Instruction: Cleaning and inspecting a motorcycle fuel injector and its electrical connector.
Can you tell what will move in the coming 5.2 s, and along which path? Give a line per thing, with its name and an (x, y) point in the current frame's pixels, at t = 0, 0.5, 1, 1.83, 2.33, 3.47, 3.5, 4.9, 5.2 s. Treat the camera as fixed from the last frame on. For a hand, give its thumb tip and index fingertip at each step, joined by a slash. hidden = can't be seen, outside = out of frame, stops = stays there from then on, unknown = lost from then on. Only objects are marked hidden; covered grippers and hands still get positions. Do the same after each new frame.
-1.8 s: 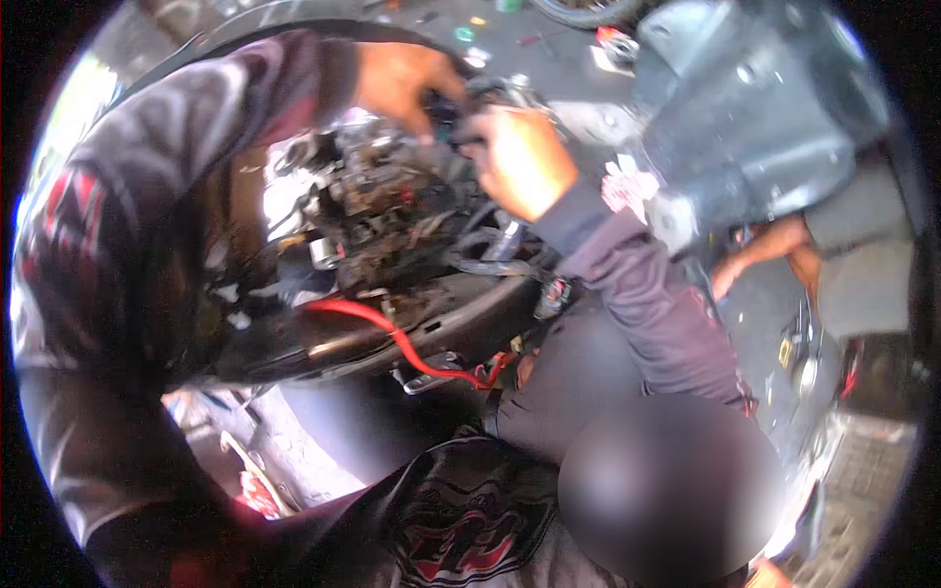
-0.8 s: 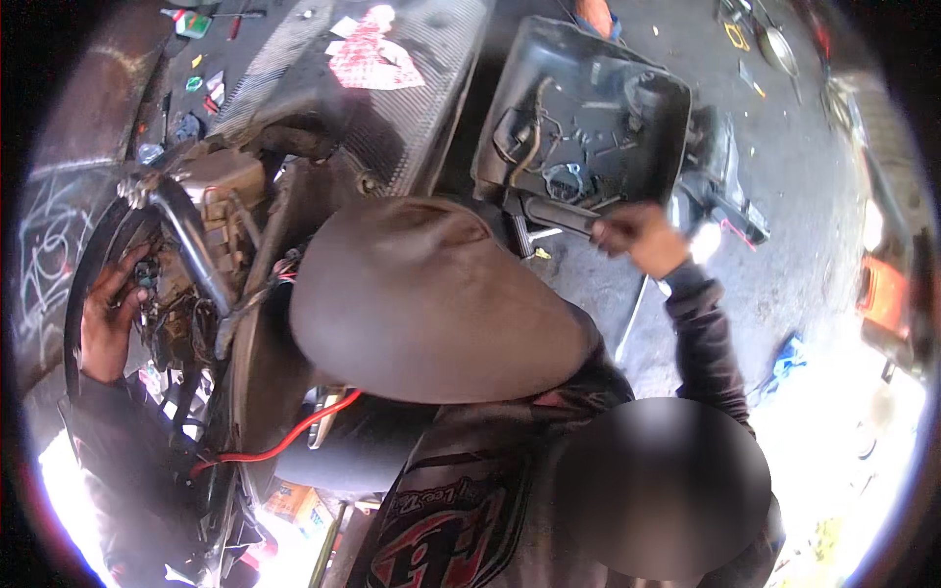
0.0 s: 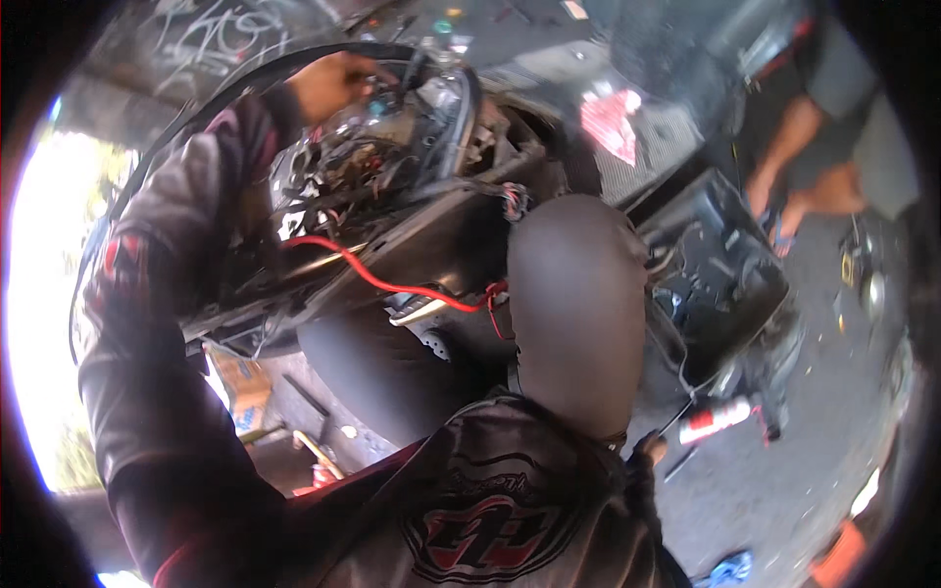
metal T-handle socket wrench: (676, 419) (734, 428) (569, 45) (447, 30) (430, 35) (535, 8) (543, 7) (610, 89) (592, 86)
fuel injector with teal socket and blue hose clip: (378, 103) (389, 98) (408, 94) (410, 98) (408, 97) (392, 103) stops
left hand: (366, 93)/(389, 80) (379, 88)/(400, 78) (391, 79)/(405, 69) (390, 84)/(399, 74) (388, 83)/(399, 69) (393, 114)/(414, 89) (395, 117)/(418, 90) (363, 107)/(385, 73) (365, 99)/(369, 117)
right hand: (653, 428)/(653, 437) (714, 436)/(702, 439) (639, 120)/(625, 134) (506, 31)/(538, 50) (483, 35)/(522, 52) (565, 54)/(568, 97) (571, 61)/(572, 104) (619, 119)/(611, 134) (596, 106)/(593, 114)

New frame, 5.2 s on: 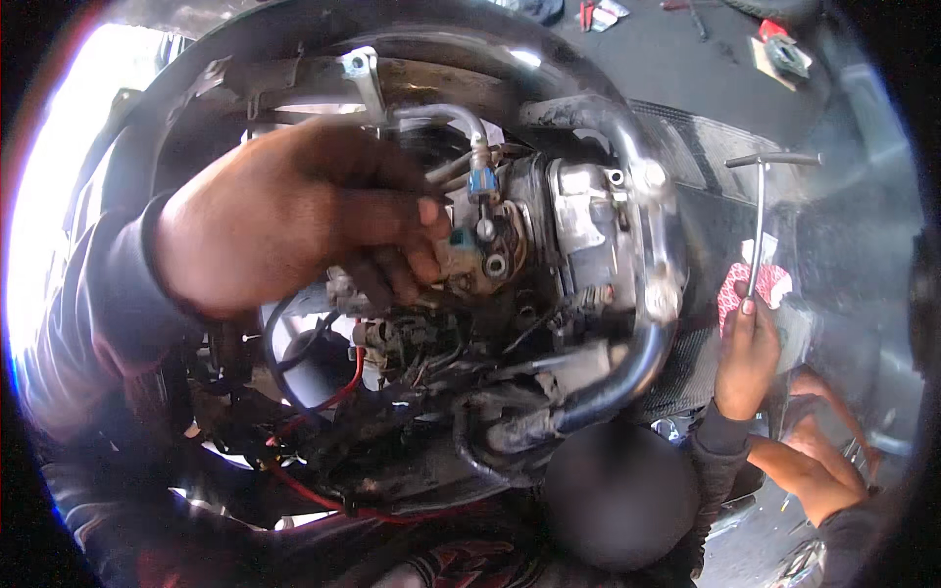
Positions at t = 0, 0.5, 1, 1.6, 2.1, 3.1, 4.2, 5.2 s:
metal T-handle socket wrench: (759, 235) (751, 213) (733, 233) hidden hidden (718, 242) stops
fuel injector with teal socket and blue hose clip: (484, 228) (484, 228) (482, 236) (494, 236) (503, 242) (488, 260) (482, 263) (486, 255)
left hand: (436, 213)/(434, 233) (369, 381)/(414, 355) (479, 318)/(468, 270) (489, 324)/(487, 272) (497, 315)/(489, 269) (436, 336)/(446, 289) (429, 349)/(456, 265) (438, 344)/(472, 259)
right hand: (751, 301)/(739, 288) (754, 287)/(749, 282) (732, 312)/(742, 300) (544, 144)/(585, 164) (532, 199)/(556, 216) (496, 326)/(528, 280) (479, 331)/(527, 277) (476, 326)/(521, 267)

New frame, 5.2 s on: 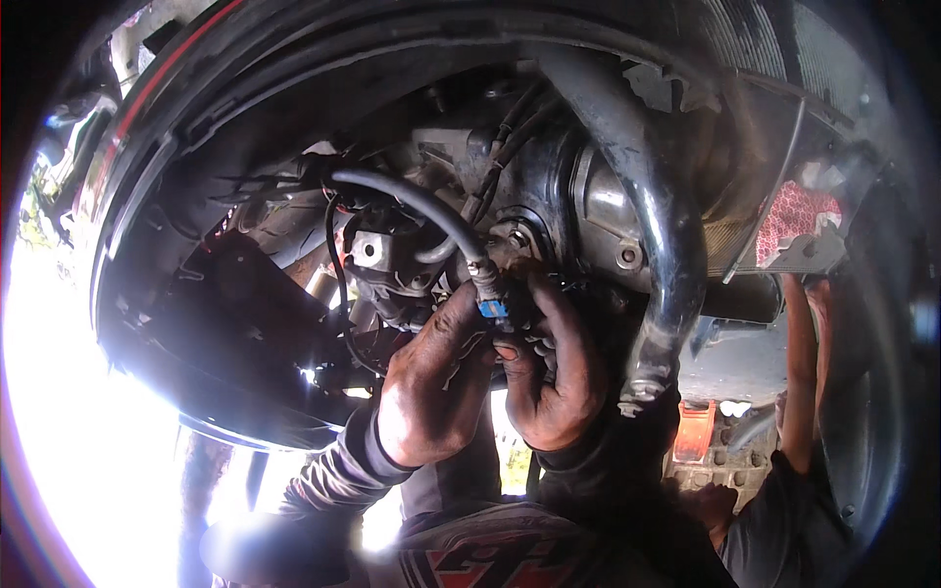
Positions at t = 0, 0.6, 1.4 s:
fuel injector with teal socket and blue hose clip: (501, 316) (529, 272) (577, 248)
left hand: (477, 353)/(489, 278) (416, 454)/(427, 429) (474, 421)/(490, 407)
right hand: (503, 342)/(538, 277) (524, 296)/(561, 284) (553, 278)/(583, 275)

